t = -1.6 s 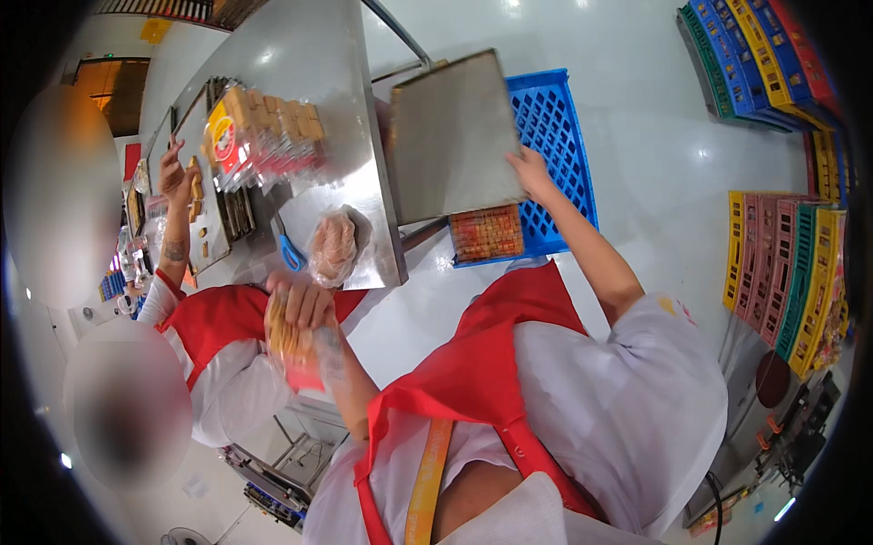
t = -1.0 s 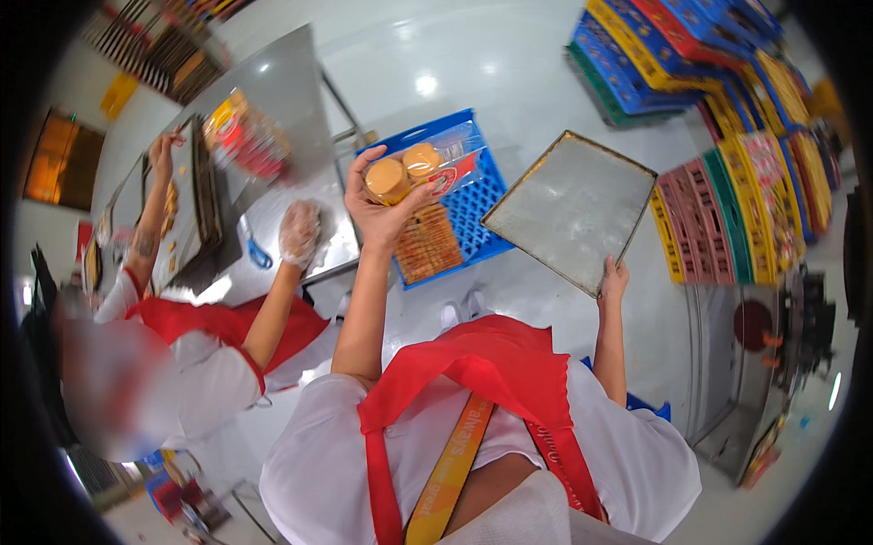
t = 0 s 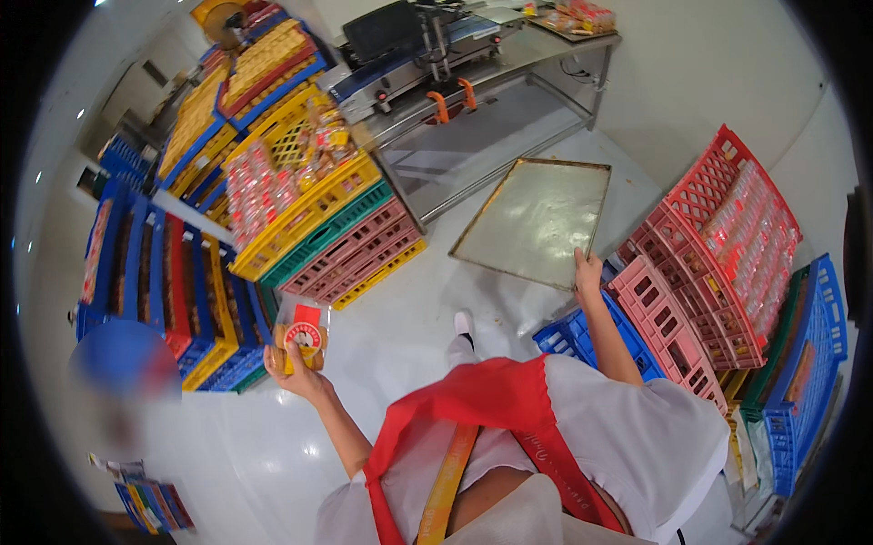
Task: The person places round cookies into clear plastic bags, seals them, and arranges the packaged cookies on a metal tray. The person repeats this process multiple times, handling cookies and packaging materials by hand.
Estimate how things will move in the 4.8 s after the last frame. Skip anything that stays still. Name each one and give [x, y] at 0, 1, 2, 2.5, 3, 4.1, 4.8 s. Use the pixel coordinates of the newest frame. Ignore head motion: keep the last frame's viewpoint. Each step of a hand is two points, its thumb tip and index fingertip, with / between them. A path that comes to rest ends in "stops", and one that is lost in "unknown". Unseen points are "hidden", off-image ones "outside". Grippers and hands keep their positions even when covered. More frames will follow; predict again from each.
metal baking tray: [536, 222] [580, 66] [521, 44] stops
clear bag full of cookies: [300, 334] [511, 59] [534, 20] [532, 4] outside [547, 8] [538, 9]
left hand: [293, 341]/[271, 343] [506, 57]/[489, 49] [534, 20]/[517, 15] [537, 7]/[518, 0] [533, 3]/[518, 0] [544, 9]/[532, 10] [538, 7]/[521, 7]
right hand: [576, 250]/[575, 249] [597, 85]/[598, 88] [556, 42]/[556, 39] outside outside [549, 2]/outside [529, 21]/[526, 20]

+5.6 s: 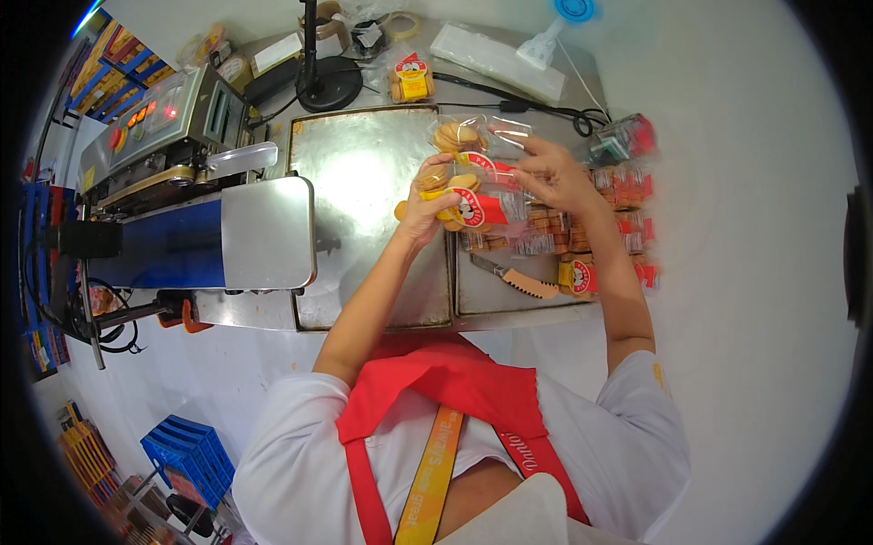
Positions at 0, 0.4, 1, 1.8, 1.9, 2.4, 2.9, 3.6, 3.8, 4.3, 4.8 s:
clear bag full of cookies: [464, 202] [434, 217] [391, 182] [356, 355] [328, 360] [263, 333] [239, 338] [218, 349] [221, 362] [253, 364] [264, 355]
nearly empty clear cookie bag: [482, 150] [454, 160] [386, 130] stops
round cookie: hidden hidden [443, 110] [405, 201] [403, 208] [399, 218] stops
left hand: [462, 197]/[450, 155] [423, 211]/[416, 164] [382, 175]/[368, 153] [359, 370]/[347, 318] [337, 380]/[317, 324] [262, 345]/[242, 292] [243, 339]/[229, 287] [226, 368]/[189, 319] [234, 382]/[192, 337] [262, 375]/[241, 325] [262, 355]/[256, 307]
right hand: [517, 179]/[512, 175] [456, 187]/[456, 148] [456, 113]/[457, 99] [410, 215]/[404, 195] [408, 220]/[399, 202] [313, 339]/[278, 336] [259, 342]/[253, 327] [379, 265]/[386, 267] [367, 270]/[374, 270] [275, 372]/[250, 371] [276, 357]/[261, 346]

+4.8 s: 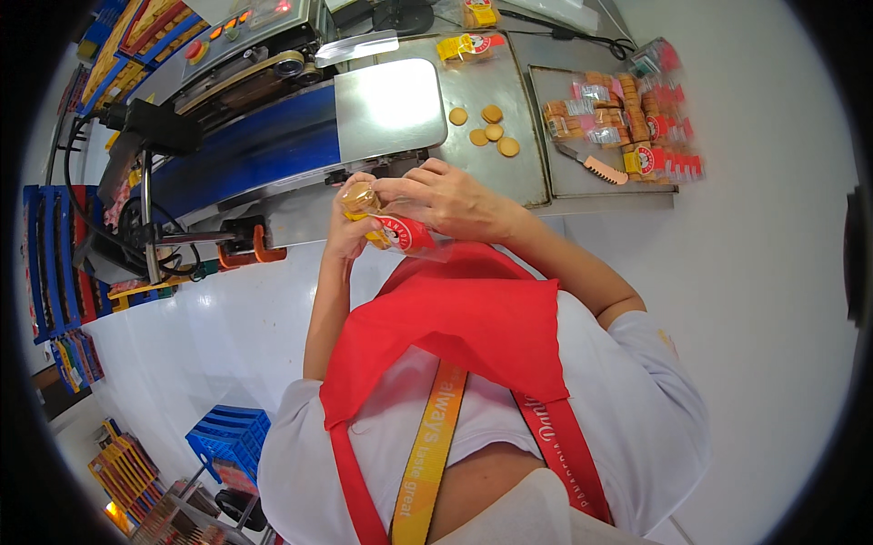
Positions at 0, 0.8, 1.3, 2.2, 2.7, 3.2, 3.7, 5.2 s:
clear bag full of cookies: [389, 222] [362, 184] [373, 183] [353, 203] [349, 201] [361, 188] [365, 192] [412, 181]
round cookie: [509, 146] [509, 146] [507, 144] hidden hidden hidden [504, 110] hidden
round cookie: [492, 113] [492, 113] [492, 113] [476, 103] [484, 103] [489, 130] [491, 112] hidden
round cookie: [458, 116] [458, 116] [458, 116] [458, 116] [481, 108] [485, 134] [482, 116] hidden
round cookie: [494, 132] [494, 132] [494, 132] [474, 99] [484, 99] [492, 127] [495, 113] hidden
round cookie: hidden [488, 179] [508, 138] [478, 93] [490, 91] [497, 121] [512, 107] hidden
left hand: [384, 226]/[373, 181] [360, 190]/[328, 155] [357, 179]/[332, 158] [348, 211]/[301, 183] [352, 216]/[295, 188] [360, 203]/[309, 173] [372, 207]/[320, 176] [424, 194]/[378, 153]
right hand: [410, 215]/[395, 202] [496, 188]/[499, 175] [502, 157]/[510, 152] [473, 112]/[480, 98] [482, 110]/[494, 96] [490, 141]/[499, 124] [487, 128]/[508, 109] [469, 171]/[450, 144]

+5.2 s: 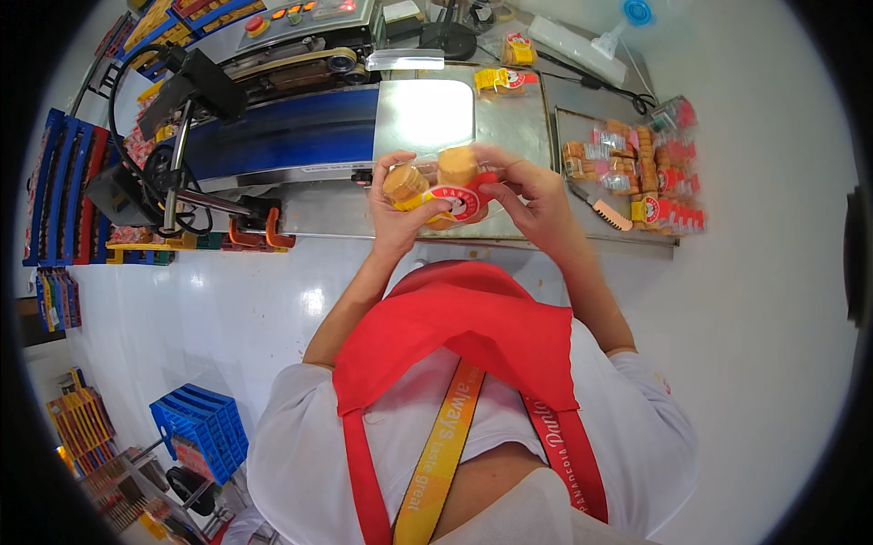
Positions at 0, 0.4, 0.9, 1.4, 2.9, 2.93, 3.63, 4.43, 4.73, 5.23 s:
clear bag full of cookies: [439, 187] [452, 184] [464, 192] [466, 192] [482, 242] [482, 244] [488, 239] [476, 257] [476, 257] [494, 185]
left hand: [447, 202]/[411, 156] [461, 195]/[428, 153] [404, 160]/[433, 161] [401, 158]/[426, 167] [444, 190]/[457, 207] [440, 190]/[456, 210] [491, 267]/[478, 193] [449, 218]/[509, 236] [458, 228]/[512, 224] [478, 214]/[483, 158]
right hand: [493, 186]/[480, 158] [487, 210]/[488, 169] [495, 180]/[486, 155] [501, 178]/[481, 168] [510, 219]/[496, 198] [511, 221]/[497, 201] [511, 199]/[503, 205] [494, 226]/[490, 236] [496, 242]/[487, 241] [534, 140]/[514, 163]

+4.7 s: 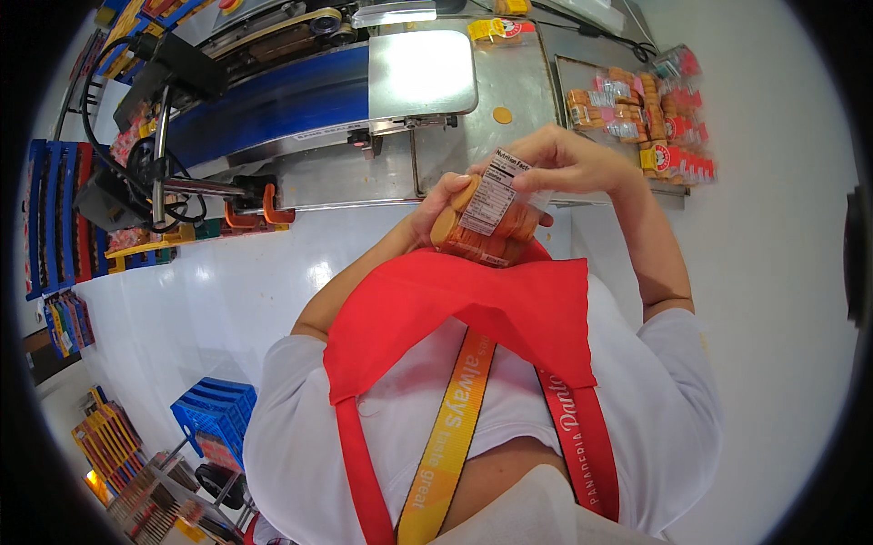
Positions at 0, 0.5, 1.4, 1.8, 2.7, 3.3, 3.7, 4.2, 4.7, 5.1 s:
clear bag full of cookies: [491, 208] [503, 132] [494, 201] [492, 202] [483, 188] [496, 52] outside [530, 6] [532, 10] [442, 7]
left hand: [470, 179]/[526, 172] [489, 164]/[491, 102] [459, 164]/[466, 169] [461, 175]/[466, 174] [459, 189]/[452, 150] [522, 101]/[488, 40] [541, 25]/outside outside [555, 36]/outside outside/[484, 3]
right hand: [513, 191]/[502, 191] [542, 84]/[522, 108] [536, 165]/[513, 168] [530, 182]/[508, 175] [526, 165]/[502, 168] [555, 74]/[522, 66] [572, 54]/[559, 52] [555, 19]/[565, 5] outside outside

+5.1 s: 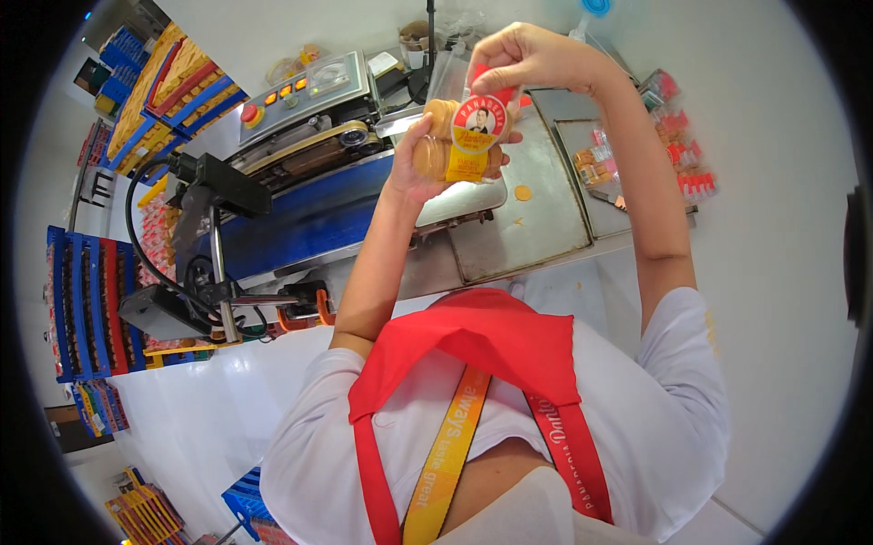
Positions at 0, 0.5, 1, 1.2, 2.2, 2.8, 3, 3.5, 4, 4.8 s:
clear bag full of cookies: [469, 123] [472, 136] [474, 171] [470, 175] [484, 200] [450, 114] [441, 109] [455, 113] [461, 107] [469, 147]
left hand: [420, 105]/[500, 109] [454, 146]/[430, 107] [441, 150]/[447, 142] [430, 147]/[442, 146] [448, 176]/[447, 180] [433, 125]/[431, 111] [416, 119]/[431, 112] [462, 127]/[429, 95] [479, 134]/[432, 91] [415, 139]/[422, 121]
right hand: [474, 90]/[485, 91] [501, 94]/[496, 101] [511, 139]/[503, 145] [507, 143]/[499, 149] [498, 157]/[480, 160] [467, 140]/[496, 91] [462, 137]/[481, 109] [475, 137]/[485, 111] [457, 79]/[462, 71] [523, 103]/[509, 102]

